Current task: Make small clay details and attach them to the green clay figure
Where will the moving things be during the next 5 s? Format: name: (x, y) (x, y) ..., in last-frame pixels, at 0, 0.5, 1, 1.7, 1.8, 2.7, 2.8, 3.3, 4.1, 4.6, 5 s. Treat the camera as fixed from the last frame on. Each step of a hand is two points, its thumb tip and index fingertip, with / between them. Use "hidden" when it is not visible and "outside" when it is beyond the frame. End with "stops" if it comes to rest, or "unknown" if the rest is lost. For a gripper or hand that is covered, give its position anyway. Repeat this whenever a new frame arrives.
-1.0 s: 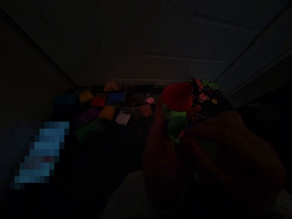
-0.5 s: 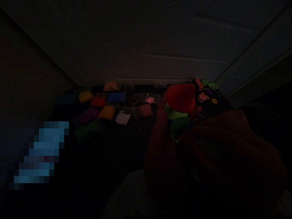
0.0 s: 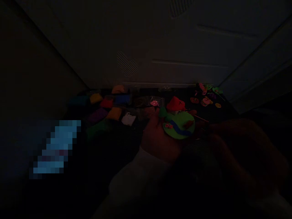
green clay figure with red top: hidden (170, 128) (171, 126) (171, 122) stops
right hand: (212, 143)/(212, 129) (184, 126)/(180, 124) (178, 126)/(175, 125) (176, 120)/(174, 120) (176, 120)/(174, 120) (187, 141)/(184, 136) stops

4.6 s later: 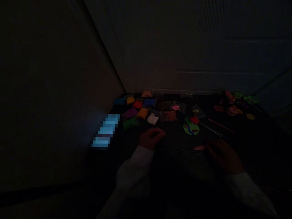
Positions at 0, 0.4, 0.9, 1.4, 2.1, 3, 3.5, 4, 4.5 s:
small clear bag of pink clay: (176, 107) (176, 107) (176, 107) (176, 107) (176, 107) (176, 107) (176, 107) (169, 103) (166, 105)
left hand: (165, 133)/(163, 132) (169, 134)/(169, 124) (170, 133)/(167, 133) (179, 132)/(177, 123) (170, 140)/(167, 136) (165, 133)/(165, 127) (177, 104)/(171, 104) (166, 102)/(164, 103) (163, 103)/(161, 104)
right hand: (207, 148)/(206, 143) (207, 147)/(205, 142) (207, 145)/(206, 142) (206, 144)/(203, 136) (203, 146)/(199, 138) (196, 143)/(194, 138) (196, 142)/(194, 138) (200, 140)/(198, 136) (215, 131)/(214, 129)

